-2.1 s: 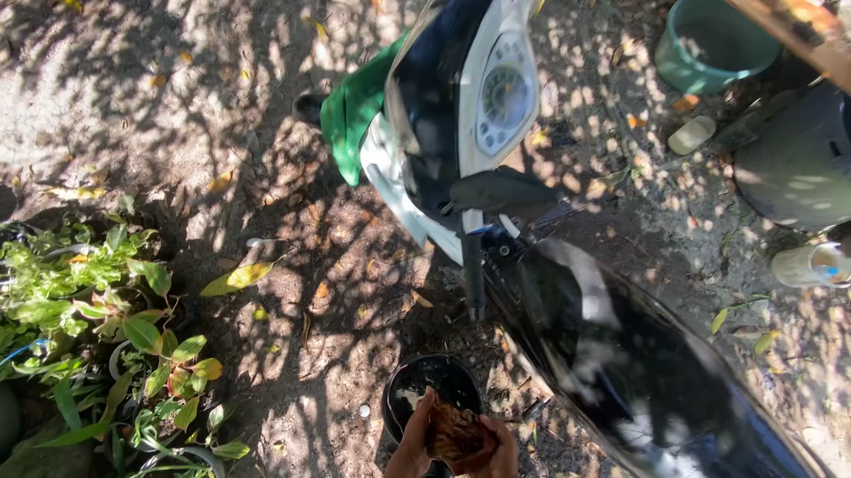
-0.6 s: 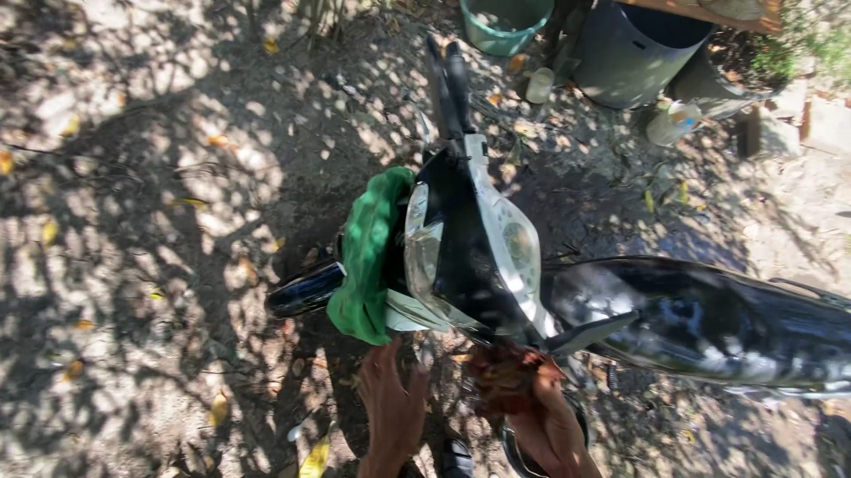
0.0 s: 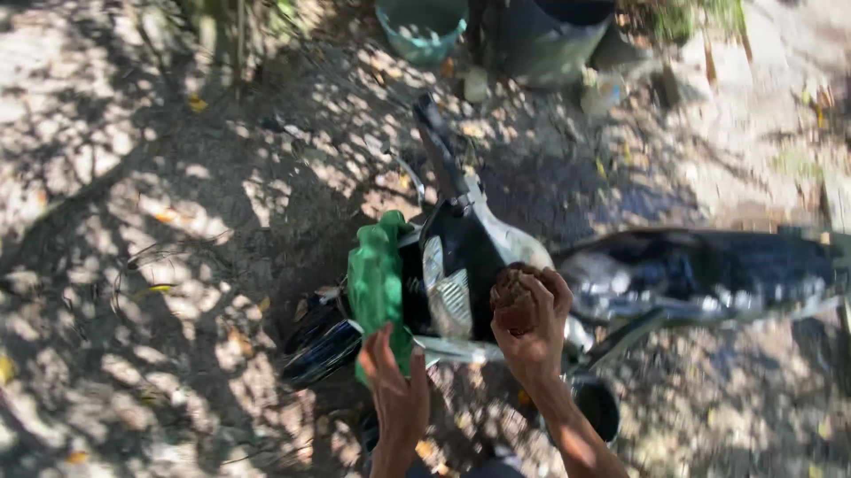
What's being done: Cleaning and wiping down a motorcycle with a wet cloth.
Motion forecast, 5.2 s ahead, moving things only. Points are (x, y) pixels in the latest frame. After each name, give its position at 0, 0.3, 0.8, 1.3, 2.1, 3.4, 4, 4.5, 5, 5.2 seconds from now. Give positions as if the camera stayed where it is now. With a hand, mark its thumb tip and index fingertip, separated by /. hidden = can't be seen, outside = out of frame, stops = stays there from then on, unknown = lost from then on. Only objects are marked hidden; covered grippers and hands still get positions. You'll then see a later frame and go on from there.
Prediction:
reddish-brown wet cloth: (515, 297) (478, 233) (516, 320) (496, 280) (431, 172) (443, 103) (458, 209) (405, 161) (413, 194) (383, 154)
left hand: (417, 352)/(388, 331) (370, 321)/(350, 295) (378, 305)/(362, 276) (424, 271)/(403, 228) (360, 159)/(412, 166) (363, 174)/(377, 187) (348, 191)/(355, 191) (326, 219)/(333, 223) (319, 228)/(322, 228) (307, 229)/(310, 229)
right hand: (496, 316)/(523, 279) (452, 236)/(480, 210) (501, 315)/(518, 306) (477, 280)/(498, 274) (425, 219)/(418, 204) (423, 135)/(429, 118) (430, 226)/(434, 210) (393, 179)/(390, 164) (416, 204)/(419, 173) (390, 161)/(387, 140)

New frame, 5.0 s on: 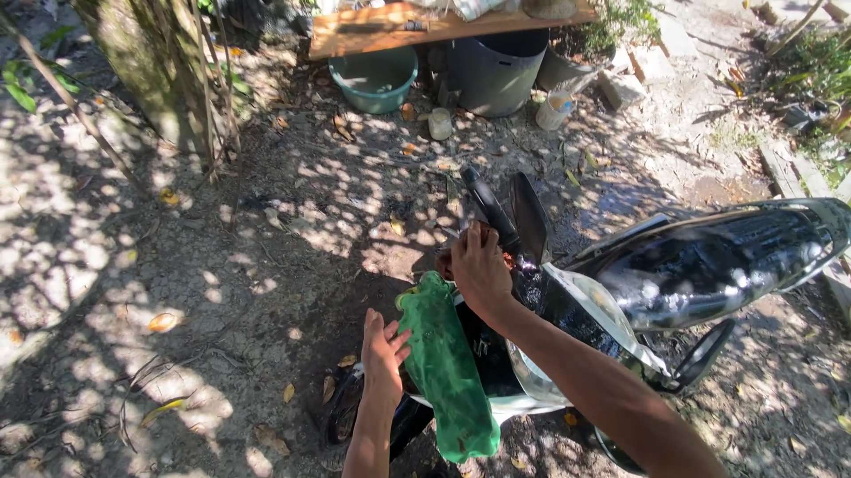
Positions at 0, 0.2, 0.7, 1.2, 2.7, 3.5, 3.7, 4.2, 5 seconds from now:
reddish-brown wet cloth: (461, 255) (418, 221) (428, 216) (436, 217) (581, 207) (488, 171) (519, 196) (583, 246) (607, 273)
left hand: (378, 314)/(370, 310) (369, 319)/(361, 315) (331, 340)/(319, 340) (351, 329)/(334, 326) (521, 276)/(486, 247) (566, 284)/(512, 247) (565, 286)/(498, 244) (558, 278)/(503, 256) (554, 289)/(502, 268)
right hand: (467, 265)/(463, 233) (426, 226)/(420, 207) (439, 237)/(417, 223) (443, 234)/(437, 214) (565, 214)/(583, 191) (473, 165)/(490, 153) (504, 194)/(511, 188) (581, 233)/(571, 221) (597, 274)/(603, 270)

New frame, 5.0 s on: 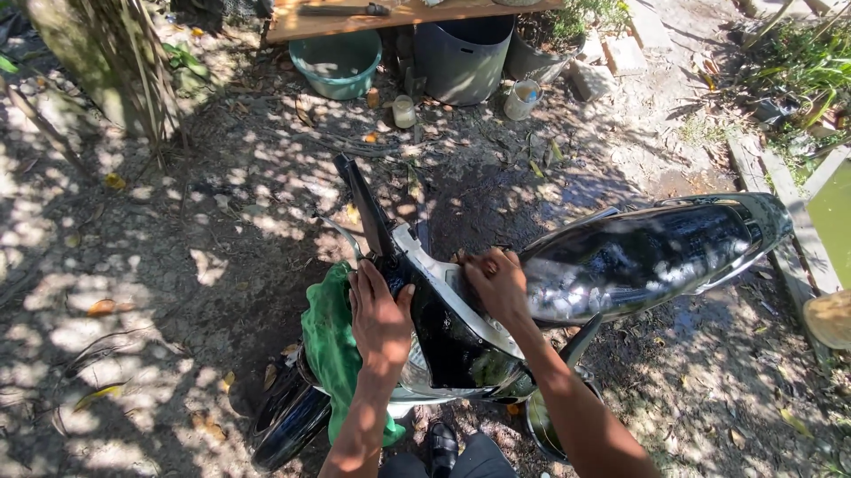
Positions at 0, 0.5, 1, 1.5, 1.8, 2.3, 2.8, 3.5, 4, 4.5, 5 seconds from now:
reddish-brown wet cloth: (481, 267) (438, 278) (442, 319) (397, 297) (464, 360) (398, 289) (414, 364) (420, 344) (499, 394) (606, 306) (553, 351)
left hand: (411, 284)/(363, 262) (398, 297)/(363, 265) (417, 346)/(432, 336) (351, 356)/(351, 328) (343, 358)/(343, 335) (336, 368)/(336, 343) (359, 367)/(359, 339) (395, 360)/(389, 322) (450, 369)/(450, 328) (477, 359)/(478, 305) (487, 352)/(487, 297)
right hand: (469, 269)/(480, 264) (447, 251)/(455, 237) (413, 347)/(461, 307) (397, 328)/(398, 289) (446, 385)/(451, 374) (365, 302)/(364, 291) (384, 406)/(386, 400) (414, 369)/(413, 346) (486, 388)/(499, 390) (586, 293)/(608, 294) (527, 347)/(536, 349)

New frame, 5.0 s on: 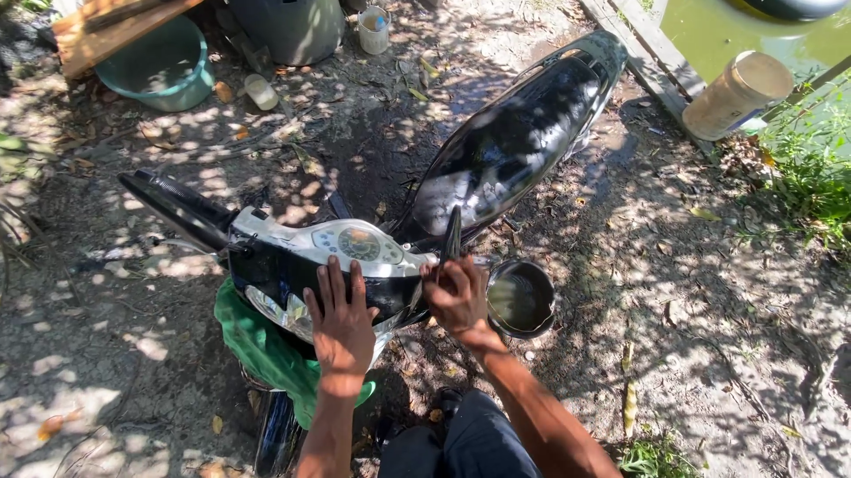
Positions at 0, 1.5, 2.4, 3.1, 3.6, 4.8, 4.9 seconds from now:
reddish-brown wet cloth: (445, 276) (458, 251) (458, 273) (455, 270) (461, 297) (406, 317) (435, 312)
left hand: (385, 307)/(357, 260) (397, 305)/(382, 258) (398, 304)/(381, 257) (389, 309)/(377, 265) (353, 330)/(380, 288) (336, 341)/(345, 303) (324, 342)/(344, 301)
right hand: (425, 284)/(427, 283) (449, 252)/(454, 252) (453, 271)/(458, 262) (452, 267)/(460, 266) (451, 298)/(460, 293) (405, 337)/(396, 320) (429, 319)/(436, 313)

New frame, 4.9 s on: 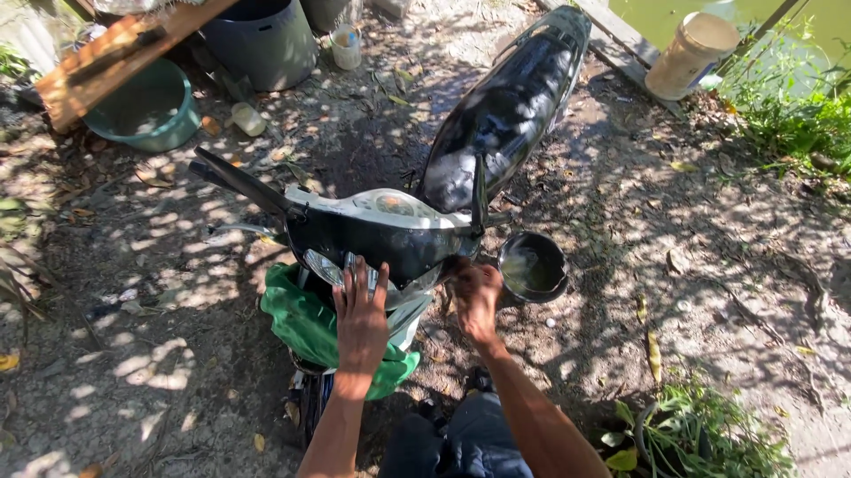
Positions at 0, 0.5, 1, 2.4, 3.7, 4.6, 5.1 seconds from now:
reddish-brown wet cloth: (460, 272) (381, 317) (459, 285) (361, 346) (334, 311) (364, 348) (307, 314)
left hand: (368, 306)/(381, 264) (353, 284)/(369, 250) (323, 313)/(349, 268) (304, 375)/(289, 355) (304, 342)/(282, 311) (305, 341)/(275, 319) (337, 360)/(301, 342)
right hand: (455, 280)/(461, 272) (367, 328)/(361, 320) (444, 292)/(458, 279) (356, 355)/(365, 331) (334, 327)/(331, 311) (371, 359)/(355, 346) (319, 319)/(302, 304)

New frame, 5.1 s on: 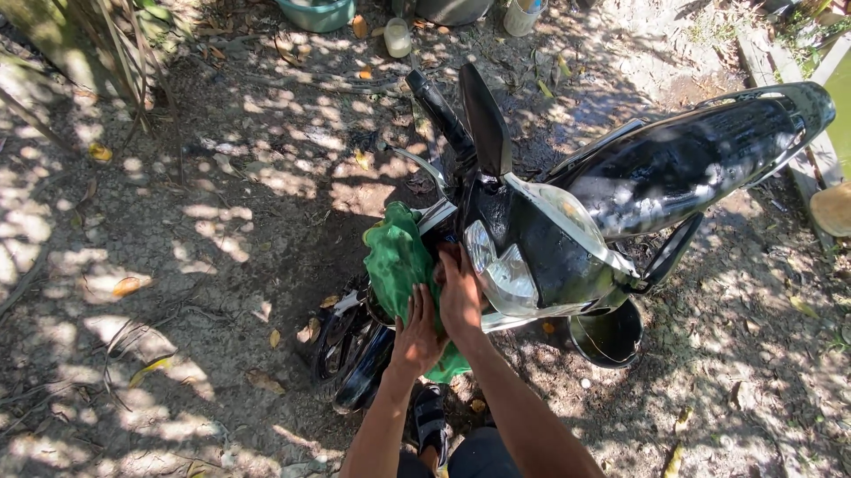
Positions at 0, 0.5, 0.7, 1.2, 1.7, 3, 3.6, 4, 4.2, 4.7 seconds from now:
reddish-brown wet cloth: (447, 263) (453, 284) (477, 315) (569, 357) (639, 317) (777, 350) (826, 359) (708, 349) (724, 339) (757, 339)
left hand: (450, 320)/(420, 283) (449, 323)/(424, 284) (455, 325)/(428, 285) (478, 324)/(445, 286) (566, 333)/(532, 284) (758, 349)/(740, 301) (762, 362)/(757, 322) (649, 355)/(627, 329) (641, 348)/(620, 325) (642, 365)/(642, 335)
right hand: (454, 274)/(447, 252) (471, 311)/(453, 287) (484, 336)/(471, 320) (595, 361)/(595, 343) (671, 324)/(670, 310) (801, 365)/(815, 348) outside (738, 357)/(735, 342) (739, 352)/(752, 345) (784, 345)/(783, 327)

